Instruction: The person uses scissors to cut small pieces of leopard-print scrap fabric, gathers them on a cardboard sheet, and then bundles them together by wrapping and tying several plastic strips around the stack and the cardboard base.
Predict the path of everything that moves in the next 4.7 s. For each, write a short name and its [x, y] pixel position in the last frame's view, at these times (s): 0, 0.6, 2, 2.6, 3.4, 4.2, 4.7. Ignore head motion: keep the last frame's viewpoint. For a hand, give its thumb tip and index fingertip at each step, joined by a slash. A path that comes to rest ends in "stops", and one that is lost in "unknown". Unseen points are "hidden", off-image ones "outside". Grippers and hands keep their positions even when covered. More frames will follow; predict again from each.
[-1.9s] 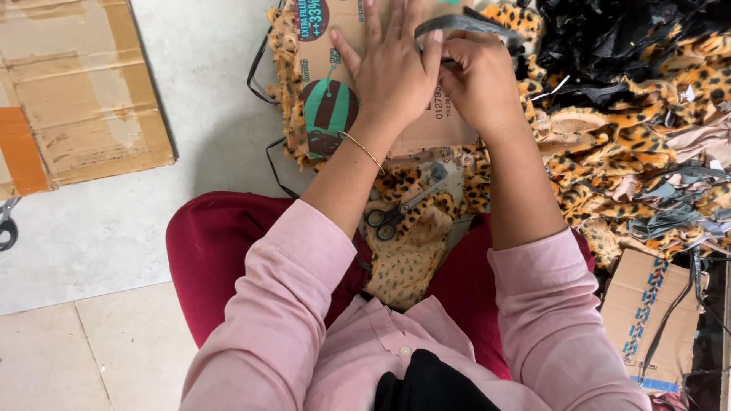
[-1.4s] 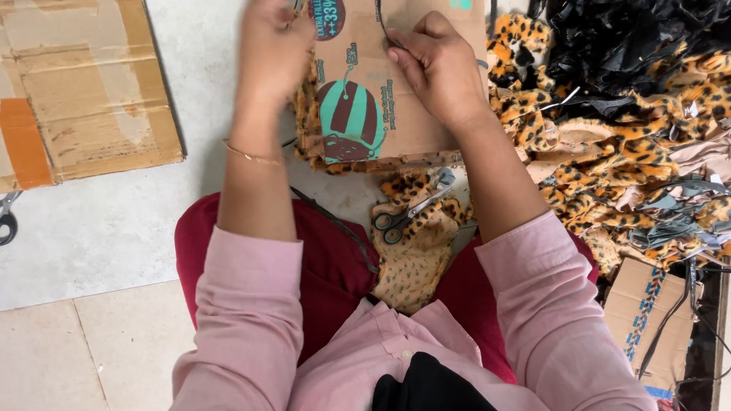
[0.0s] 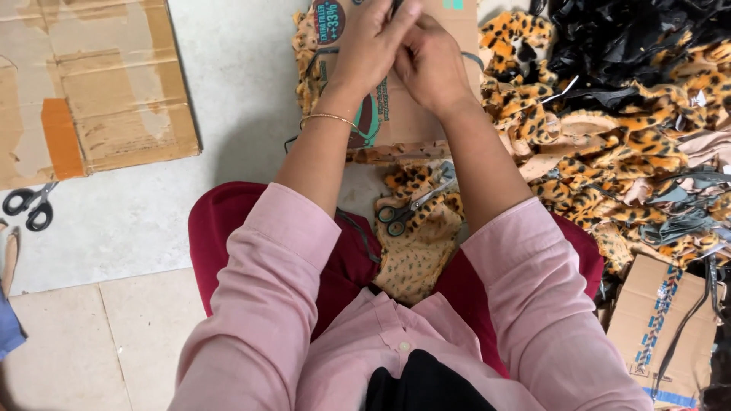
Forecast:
dark gray plastic strip: [397, 11] [409, 10] [389, 32] [395, 32] [387, 47] [407, 19] [374, 51]
left hand: [407, 3]/[401, 29] [405, 13]/outside [375, 38]/[394, 22] [373, 32]/[397, 21] [313, 5]/[332, 47] [382, 27]/[395, 38] [329, 33]/[318, 14]
right hand: [398, 50]/[403, 56] [418, 16]/[410, 14] [405, 11]/[413, 38] [408, 14]/[410, 24] [452, 41]/[456, 50] [417, 21]/[417, 31] [388, 53]/[391, 61]

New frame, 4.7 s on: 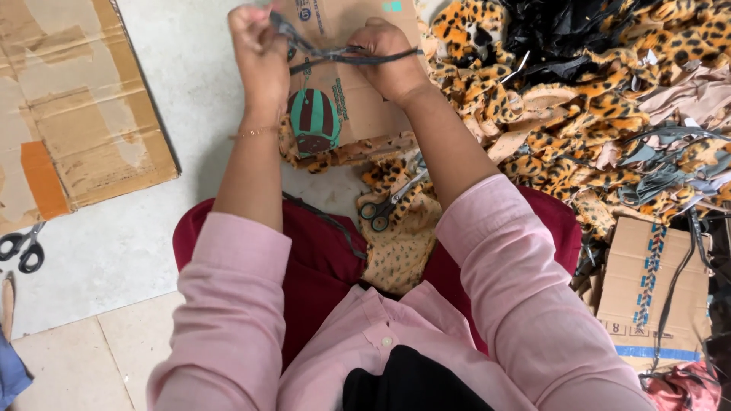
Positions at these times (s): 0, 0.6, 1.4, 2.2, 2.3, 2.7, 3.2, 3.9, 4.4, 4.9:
dark gray plastic strip: [331, 55] [339, 73] [361, 64] [348, 55] [350, 56] [348, 58] [349, 63] [352, 79] [359, 67] [359, 67]
dark gray plastic strip: [329, 219] [329, 219] [329, 219] [329, 219] [329, 219] [329, 219] [329, 219] [329, 219] [329, 219] [325, 190]
left hand: [285, 44]/[271, 27] [335, 49]/[337, 58] [360, 67]/[356, 70] [359, 57]/[351, 61] [359, 58]/[350, 62] [355, 54]/[346, 55] [348, 48]/[347, 48] [342, 44]/[331, 51] [262, 33]/[259, 30] [285, 161]/[288, 160]
right hand: [345, 55]/[349, 62] [354, 58]/[347, 51] [351, 3]/[354, 29] [367, 51]/[362, 53] [363, 49]/[360, 55] [344, 60]/[339, 57] [344, 69]/[356, 65] [355, 103]/[372, 102] [356, 98]/[372, 77] [363, 79]/[381, 41]

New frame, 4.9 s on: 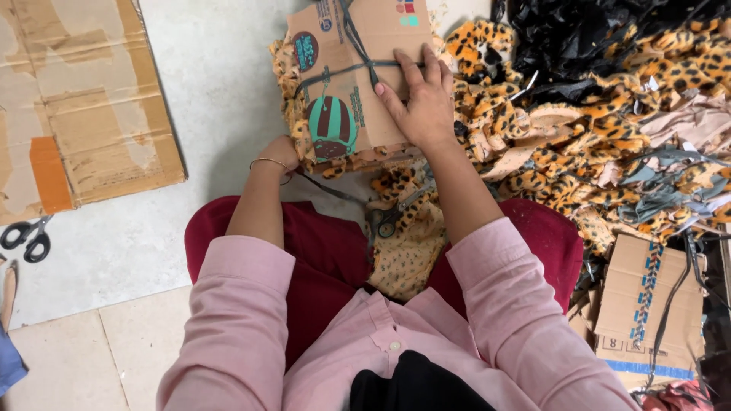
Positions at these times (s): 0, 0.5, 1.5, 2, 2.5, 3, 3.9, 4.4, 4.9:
dark gray plastic strip: [331, 192] [321, 209] [340, 210] [387, 181] [391, 140] [383, 43] outside outside outside
left hand: [293, 161]/[296, 161] [293, 141]/[299, 149] [329, 185]/[321, 184] [379, 186]/[383, 185] [374, 63]/[387, 59] [387, 30]/[375, 44] [362, 37]/[358, 48] [363, 35]/[357, 47] [358, 17]/[354, 15]
right hand: [380, 84]/[398, 50] [397, 73]/[406, 48] [374, 163]/[371, 158] [385, 199]/[378, 195] [386, 111]/[380, 117] outside [332, 16]/[329, 6] outside [375, 5]/[374, 9]

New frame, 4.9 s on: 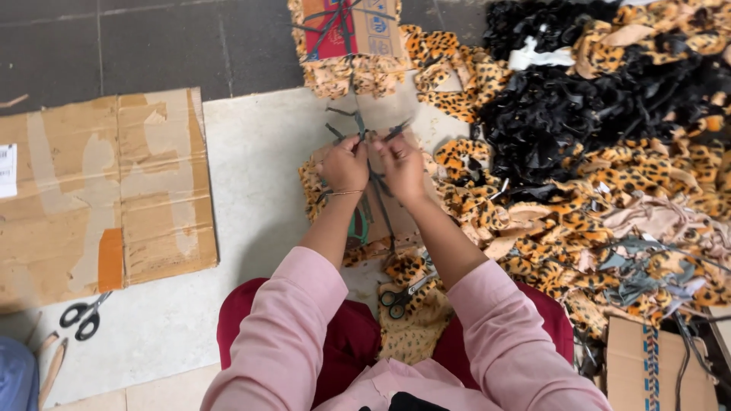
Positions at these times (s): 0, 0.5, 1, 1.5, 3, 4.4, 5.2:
dark gray plastic strip: [368, 137] [369, 141] [373, 150] [375, 159] [378, 194] [375, 197] [381, 206]
left hand: [363, 143]/[360, 142] [366, 144]/[370, 135] [367, 159]/[371, 144] [367, 160]/[377, 146] [362, 182]/[353, 187] [341, 152]/[329, 159] [373, 200]/[369, 201]
right hand: [374, 141]/[373, 144] [371, 173]/[375, 165] [388, 173]/[381, 166] [367, 169]/[369, 161] [362, 235]/[383, 232] [392, 235]/[379, 203] [396, 243]/[382, 212]

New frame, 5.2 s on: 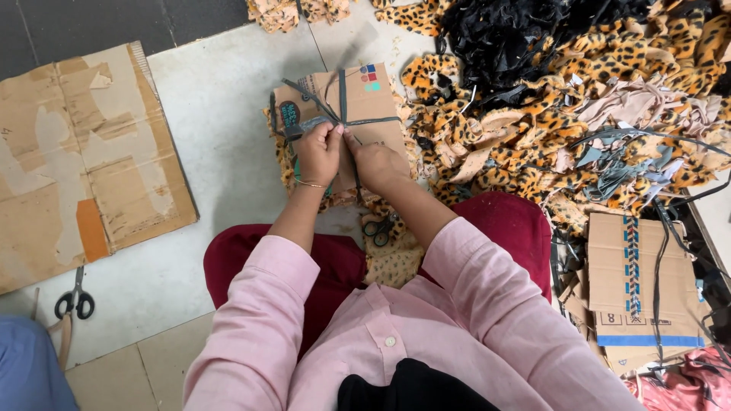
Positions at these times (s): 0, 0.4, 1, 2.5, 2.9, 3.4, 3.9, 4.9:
left hand: [339, 126]/[336, 128] [338, 110]/[337, 119] [346, 116]/[346, 119] [353, 133]/[350, 139] [350, 130]/[347, 134] [351, 126]/[345, 133] [354, 123]/[350, 128] [348, 125]/[348, 120]
right hand: [365, 164]/[347, 134] [365, 172]/[356, 137] [364, 183]/[353, 150] [375, 126]/[370, 127] [352, 142]/[350, 139] [346, 140]/[355, 132] [351, 131]/[359, 134] [362, 124]/[363, 122]

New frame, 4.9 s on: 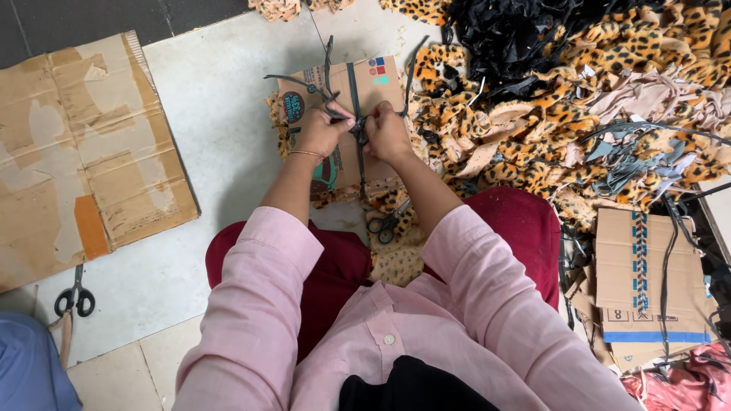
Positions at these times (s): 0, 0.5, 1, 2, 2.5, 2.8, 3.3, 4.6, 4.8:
cardboard-topped stack of leopard-print fabric: [345, 126] [345, 126] [345, 126] [345, 126] [345, 126] [345, 126] [343, 131] [329, 79] [318, 60]
dark gray plastic strip: [328, 95] [328, 95] [328, 95] [328, 95] [328, 95] [328, 95] [333, 114] [283, 42] [271, 15]
dark gray plastic strip: [359, 126] [359, 128] [358, 123] [356, 125] [357, 129] [358, 130] [362, 131] [348, 73] [337, 54]
left hand: [354, 121]/[355, 116] [355, 129]/[352, 123] [365, 135]/[342, 149] [367, 145]/[349, 158] [368, 154]/[353, 161] [331, 158]/[324, 126] [306, 141]/[282, 153] [297, 132]/[275, 135] [308, 110]/[269, 115]
right hand: [369, 120]/[369, 118] [369, 106]/[372, 105] [369, 83]/[367, 80] [357, 98]/[357, 84] [361, 92]/[359, 88] [401, 94]/[401, 83] [403, 125]/[412, 135] [366, 101]/[362, 135] [352, 74]/[348, 108]

